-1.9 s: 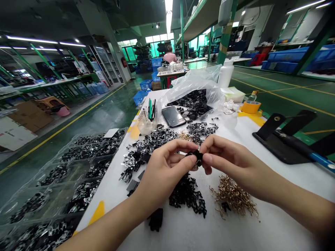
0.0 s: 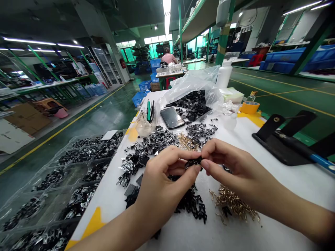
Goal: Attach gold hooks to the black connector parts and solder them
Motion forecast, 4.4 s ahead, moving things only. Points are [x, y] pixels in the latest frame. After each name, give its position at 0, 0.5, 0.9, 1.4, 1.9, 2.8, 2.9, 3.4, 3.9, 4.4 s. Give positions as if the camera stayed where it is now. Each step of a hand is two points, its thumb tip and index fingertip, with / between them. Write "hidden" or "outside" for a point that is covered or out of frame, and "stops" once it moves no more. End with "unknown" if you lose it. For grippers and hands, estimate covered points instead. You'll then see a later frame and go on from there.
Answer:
small black connector assembly: [195, 163] [196, 160] [196, 159] [192, 156] [194, 160] [195, 164] [198, 165] [198, 175] [194, 162] [191, 162]
left hand: [201, 167]/[203, 159] [203, 166]/[203, 155] [203, 166]/[198, 156] [197, 160]/[191, 149] [199, 164]/[199, 156] [201, 167]/[203, 160] [203, 166]/[205, 160] [201, 167]/[205, 161] [197, 167]/[204, 155] [200, 165]/[196, 153]
right hand: [202, 162]/[202, 166] [204, 161]/[207, 161] [207, 163]/[207, 164] [208, 167]/[215, 171] [203, 162]/[205, 164] [200, 163]/[208, 170] [202, 163]/[209, 170] [209, 171]/[199, 171] [202, 162]/[205, 164] [321, 107]/[303, 105]

